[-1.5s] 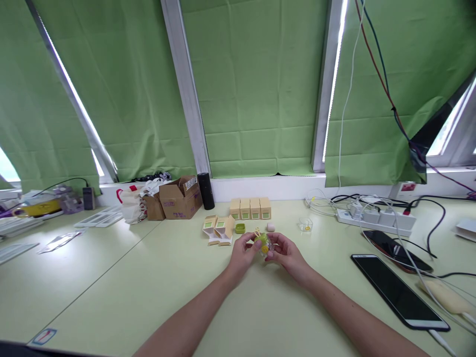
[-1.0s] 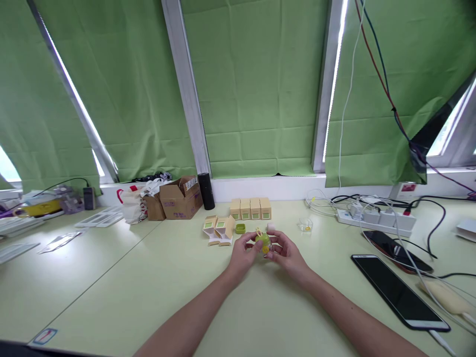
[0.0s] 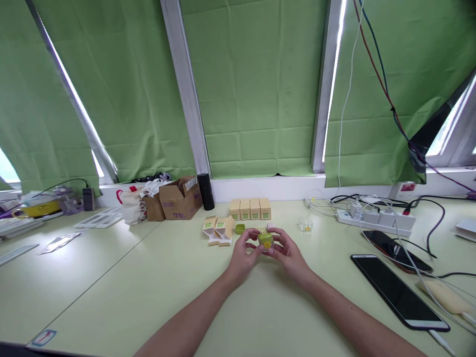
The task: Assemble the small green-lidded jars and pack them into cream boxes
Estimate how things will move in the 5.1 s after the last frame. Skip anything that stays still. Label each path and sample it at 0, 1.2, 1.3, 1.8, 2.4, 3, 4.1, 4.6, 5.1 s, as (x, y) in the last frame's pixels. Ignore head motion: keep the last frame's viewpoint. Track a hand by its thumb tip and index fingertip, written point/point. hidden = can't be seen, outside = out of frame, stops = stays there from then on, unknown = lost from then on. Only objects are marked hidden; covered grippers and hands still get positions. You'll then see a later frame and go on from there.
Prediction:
small clear jar with green lid: (266, 240) (272, 235) (271, 236) (270, 237) (266, 242) (262, 245) (262, 250) stops
left hand: (266, 245)/(260, 235) (260, 239)/(259, 234) (260, 239)/(259, 234) (263, 242)/(261, 231) (266, 251)/(265, 231) (262, 252)/(263, 236) (263, 257)/(264, 241) (231, 236)/(233, 232) (227, 239)/(230, 244)
right hand: (267, 248)/(268, 232) (280, 237)/(273, 228) (280, 237)/(273, 228) (276, 242)/(276, 227) (270, 253)/(272, 228) (281, 247)/(281, 228) (280, 248)/(277, 232) stops

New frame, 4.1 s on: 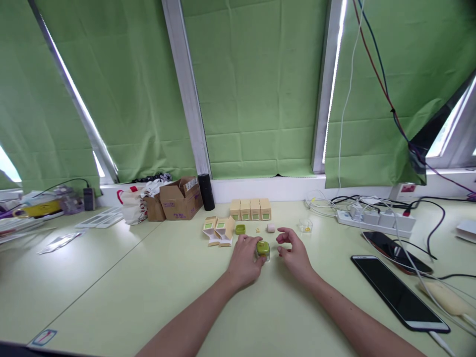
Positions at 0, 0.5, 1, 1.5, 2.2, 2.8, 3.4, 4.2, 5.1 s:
cream box with green label: (224, 230) (224, 230) (224, 225) (225, 223) (252, 215) (277, 227) (269, 246) (262, 249) (258, 229)
left hand: (264, 258)/(264, 241) (232, 236)/(233, 232) (228, 239)/(230, 245) (227, 236)/(233, 241) (250, 239)/(259, 232) (265, 257)/(276, 251) (255, 247)/(256, 228) (260, 250)/(257, 235) (253, 236)/(244, 221)
right hand: (280, 248)/(278, 232) (280, 249)/(277, 232) (279, 248)/(277, 232) (278, 248)/(276, 232) (273, 239)/(275, 230) (275, 237)/(276, 229) (276, 251)/(271, 231) (278, 247)/(274, 229) (275, 250)/(268, 232)

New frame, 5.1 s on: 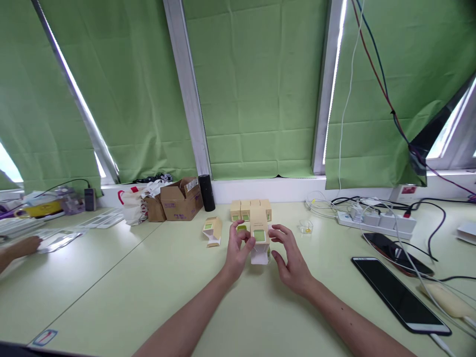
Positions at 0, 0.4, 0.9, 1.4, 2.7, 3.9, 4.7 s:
cream box with green label: (259, 230) (262, 233) (264, 234) (265, 236) (264, 237) (268, 236) (265, 234)
left hand: (254, 237)/(245, 222) (256, 239)/(249, 228) (255, 238)/(251, 227) (263, 248)/(261, 232) (261, 245)/(262, 234) (272, 269)/(263, 225) (262, 246)/(260, 228)
right hand: (275, 251)/(269, 233) (275, 251)/(267, 237) (277, 245)/(269, 233) (275, 247)/(270, 233) (274, 246)/(270, 234) (277, 240)/(274, 230) (275, 242)/(269, 233)

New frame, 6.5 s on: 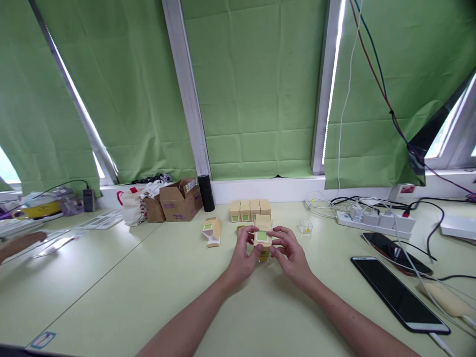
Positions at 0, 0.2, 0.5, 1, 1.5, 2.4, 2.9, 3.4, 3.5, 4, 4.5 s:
small clear jar with green lid: (263, 256) (263, 256) (263, 256) (263, 256) (263, 256) (263, 256) (263, 256) (262, 252) (262, 252) (272, 250) (275, 248)
cream box with green label: (263, 233) (262, 233) (263, 233) (263, 233) (262, 233) (263, 226) (254, 228) (246, 228) (245, 230) (253, 243) (258, 246)
left hand: (261, 243)/(258, 232) (261, 242)/(258, 232) (262, 241)/(258, 232) (261, 241)/(258, 233) (263, 243)/(258, 232) (262, 244)/(257, 226) (259, 239)/(251, 227) (250, 235)/(242, 227) (249, 237)/(242, 229) (252, 251)/(250, 236) (253, 239)/(249, 232)
right hand: (271, 246)/(268, 235) (272, 245)/(267, 235) (272, 245)/(267, 236) (272, 244)/(267, 237) (272, 244)/(267, 237) (269, 252)/(264, 235) (269, 262)/(260, 239) (270, 257)/(261, 239) (270, 259)/(262, 242) (279, 254)/(274, 245) (282, 253)/(277, 244)

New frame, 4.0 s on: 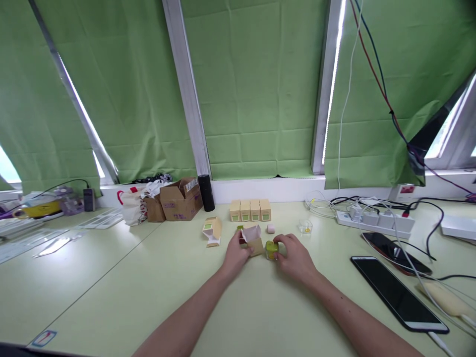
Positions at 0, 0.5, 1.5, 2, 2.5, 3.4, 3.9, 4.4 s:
small clear jar with green lid: (271, 250) (274, 248) (275, 247) (283, 225) (271, 235) (268, 247) (266, 251) (266, 254)
cream box with green label: (253, 243) (258, 246) (258, 247) (264, 253) (267, 258) stops
left hand: (252, 250)/(250, 235) (253, 239)/(249, 231) (250, 243)/(253, 230) (254, 248)/(258, 235) (257, 250)/(260, 235) stops
right hand: (279, 253)/(274, 245) (282, 252)/(277, 244) (280, 252)/(277, 246) (286, 232)/(288, 223) (277, 241)/(274, 228) (275, 252)/(269, 240) (272, 250)/(267, 249) (269, 246)/(267, 251)

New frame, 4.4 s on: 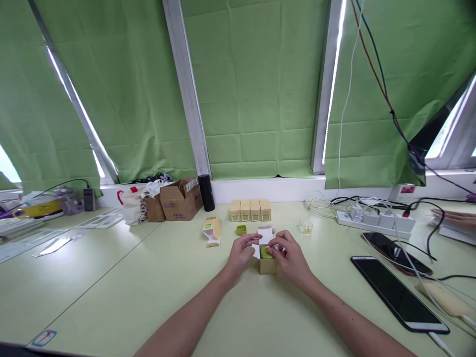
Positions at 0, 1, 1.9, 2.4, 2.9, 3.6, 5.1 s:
left hand: (254, 252)/(261, 238) (255, 252)/(262, 238) (254, 242)/(260, 238) (258, 248)/(260, 238) (264, 246)/(261, 238) (264, 250)/(260, 238) (264, 250)/(260, 238)
right hand: (269, 246)/(267, 250) (270, 248)/(267, 251) (284, 241)/(278, 237) (282, 243)/(280, 233) (281, 244)/(282, 232) (282, 247)/(281, 233) (271, 248)/(275, 235)

